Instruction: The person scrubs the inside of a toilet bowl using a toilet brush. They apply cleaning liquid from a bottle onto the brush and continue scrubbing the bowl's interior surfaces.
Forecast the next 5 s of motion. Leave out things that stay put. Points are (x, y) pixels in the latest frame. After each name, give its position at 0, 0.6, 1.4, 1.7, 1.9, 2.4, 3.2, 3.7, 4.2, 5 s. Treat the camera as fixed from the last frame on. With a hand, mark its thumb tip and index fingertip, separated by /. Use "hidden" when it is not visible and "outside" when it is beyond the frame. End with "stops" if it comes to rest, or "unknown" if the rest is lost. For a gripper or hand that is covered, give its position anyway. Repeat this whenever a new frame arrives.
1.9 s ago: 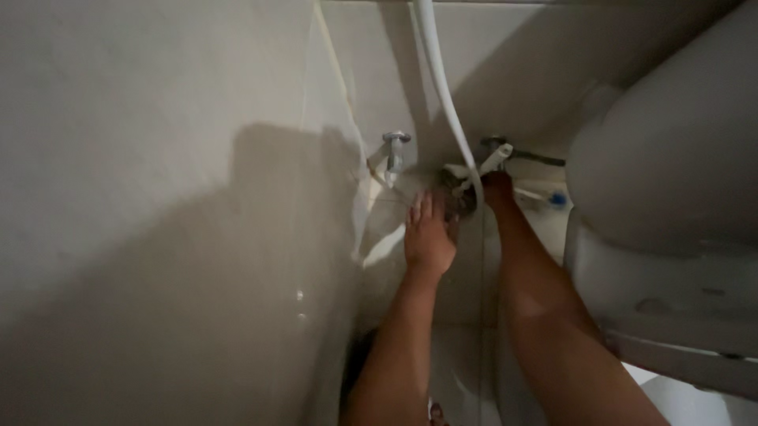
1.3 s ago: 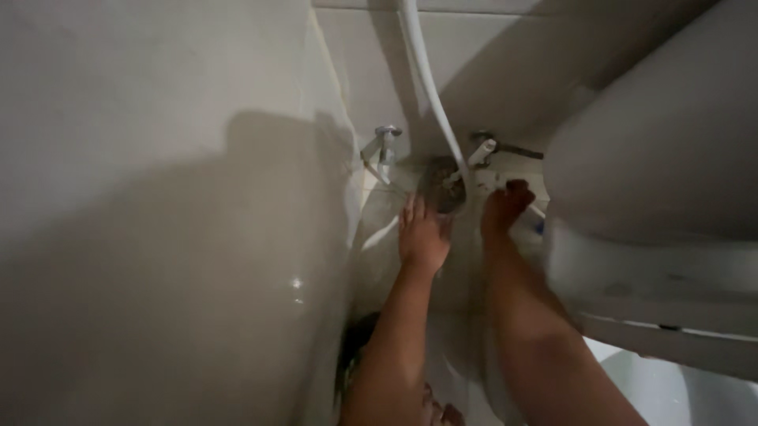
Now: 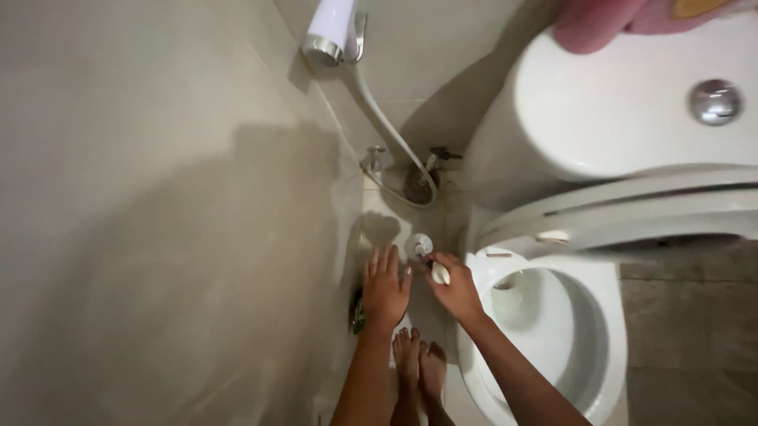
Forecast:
white toilet brush with blue tuft: (429, 260) (437, 326) (511, 425) outside outside outside outside outside (527, 387) (524, 424)
left hand: (408, 270)/(392, 246) (416, 335)/(406, 295) outside/(465, 407) outside outside outside outside outside outside/(508, 419) outside/(503, 412)
right hand: (426, 273)/(426, 258) (437, 350)/(436, 330) outside outside outside outside outside outside outside/(552, 420) outside

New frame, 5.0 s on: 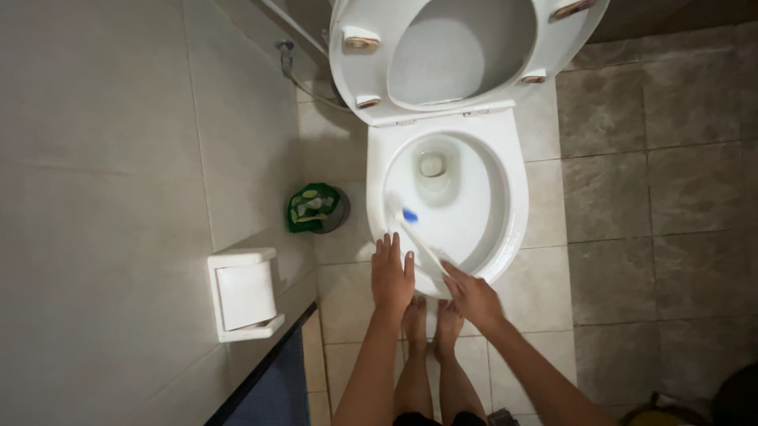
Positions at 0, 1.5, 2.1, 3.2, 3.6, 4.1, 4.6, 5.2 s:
white toilet brush with blue tuft: (428, 250) (421, 206) (478, 269) (472, 275) (427, 209) (493, 287) (452, 236) (443, 245)
left hand: (410, 254)/(395, 234) (417, 259)/(402, 238) (417, 261)/(402, 239) (415, 264)/(401, 242) (414, 264)/(400, 242) (425, 267)/(412, 246) (429, 269)/(416, 247) (431, 270)/(418, 248)
right hand: (446, 280)/(443, 262) (427, 239)/(430, 222) (512, 291)/(500, 275) (504, 305)/(494, 285) (440, 234)/(440, 222) (521, 316)/(516, 298) (462, 269)/(466, 258) (460, 279)/(461, 261)

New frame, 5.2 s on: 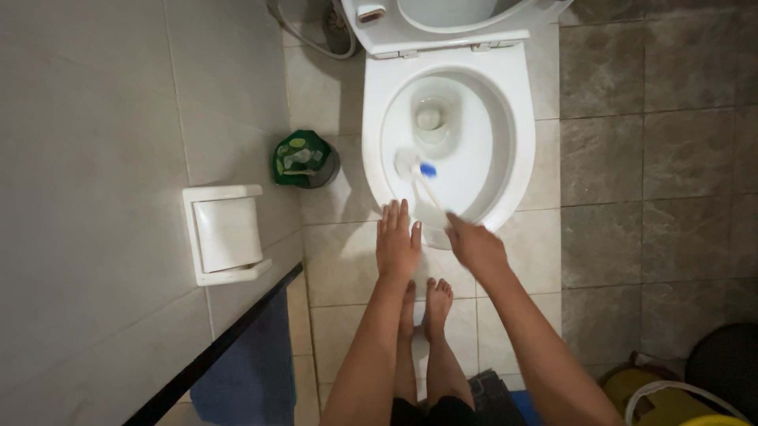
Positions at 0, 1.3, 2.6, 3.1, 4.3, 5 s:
white toilet brush with blue tuft: (431, 196) (473, 218) (475, 181) (463, 239) (401, 134) (410, 125)
left hand: (417, 223)/(403, 200) (424, 221)/(410, 196) (427, 223)/(412, 199) (428, 219)/(412, 195) (384, 182)/(371, 156) (365, 168)/(351, 141)
right hand: (447, 232)/(449, 214) (481, 260)/(485, 239) (478, 213)/(480, 191) (471, 279)/(473, 256) (399, 177)/(408, 156) (400, 168)/(410, 151)

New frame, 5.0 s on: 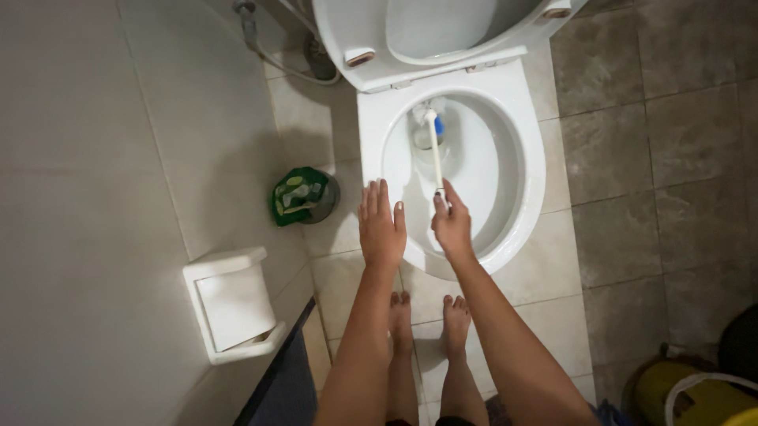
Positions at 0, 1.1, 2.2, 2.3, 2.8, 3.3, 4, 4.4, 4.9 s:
white toilet brush with blue tuft: (436, 157) (423, 205) (439, 202) (451, 211) (402, 183) (438, 223) (425, 214) (438, 215) (449, 215)
left hand: (398, 204)/(382, 180) (407, 207)/(392, 182) (422, 230)/(403, 209) (423, 231)/(402, 212) (421, 238)/(399, 219) (426, 240)/(398, 227) (426, 238)/(398, 230) (437, 240)/(409, 234) (444, 239)/(415, 238)
right hand: (432, 200)/(438, 181) (440, 239)/(435, 220) (468, 222)/(451, 215) (482, 223)/(464, 217) (415, 205)/(405, 198) (471, 231)/(454, 226) (455, 225)/(439, 219) (470, 221)/(454, 216) (484, 208)/(464, 212)

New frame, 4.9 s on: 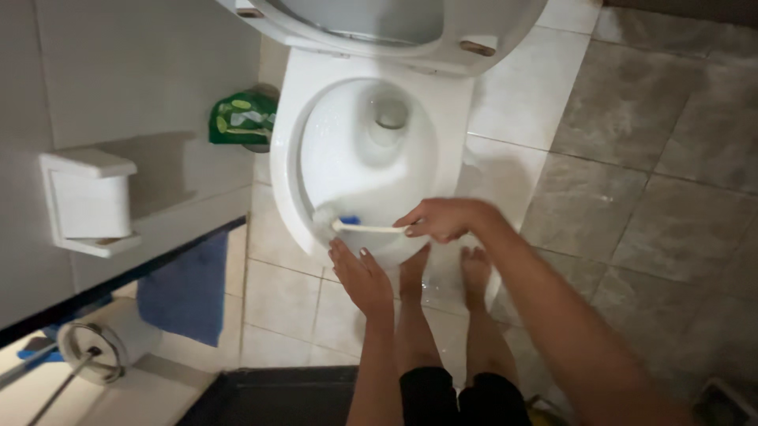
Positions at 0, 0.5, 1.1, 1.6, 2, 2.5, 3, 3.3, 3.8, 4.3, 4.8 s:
white toilet brush with blue tuft: (372, 228) (375, 228) (364, 215) (388, 205) (372, 216) (412, 184) (356, 192) (341, 161) (354, 200) (333, 127) (322, 187)
left hand: (363, 249)/(337, 238) (370, 250)/(342, 240) (383, 254)/(352, 249) (405, 230)/(375, 230) (408, 225)/(379, 223) (411, 226)/(380, 225) (378, 227)/(348, 221) (354, 225)/(324, 214) (340, 218)/(312, 205) (319, 210)/(295, 196) (312, 198)/(288, 180)
right hand: (407, 235)/(393, 229) (411, 235)/(398, 226) (400, 215)/(387, 213) (418, 190)/(410, 188) (408, 221)/(397, 211) (446, 164)/(435, 172) (388, 216)/(378, 201) (369, 192)/(361, 178) (382, 229)/(379, 209) (344, 158)/(347, 141) (341, 221)/(344, 198)

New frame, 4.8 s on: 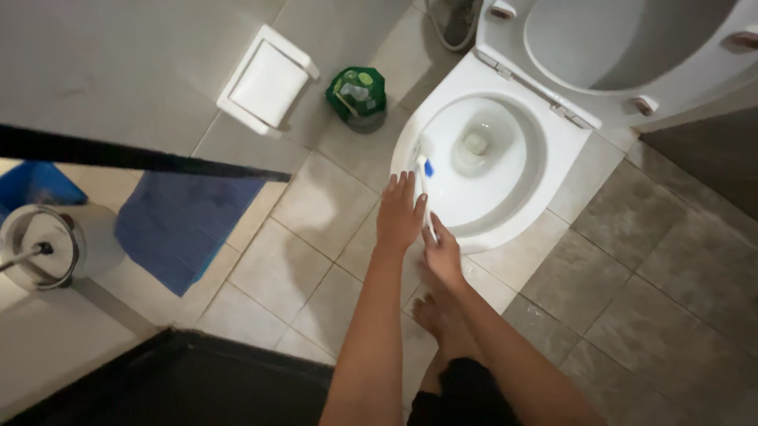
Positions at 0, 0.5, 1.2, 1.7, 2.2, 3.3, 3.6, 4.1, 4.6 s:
white toilet brush with blue tuft: (425, 195) (432, 143) (428, 144) (385, 156) (432, 141) (445, 205) (415, 237) (448, 195) (396, 227)
left hand: (424, 198)/(411, 174) (413, 150)/(407, 124) (402, 141)/(406, 118) (393, 134)/(404, 111) (392, 149)/(406, 129) (400, 169)/(415, 150) (398, 176)/(412, 158) stops
right hand: (426, 229)/(433, 213) (421, 171)/(427, 163) (408, 165)/(420, 163) (367, 179)/(380, 174) (405, 153)/(421, 155) (415, 220)/(433, 222) (382, 258)/(403, 258) (415, 222)/(435, 212) (356, 244)/(383, 239)

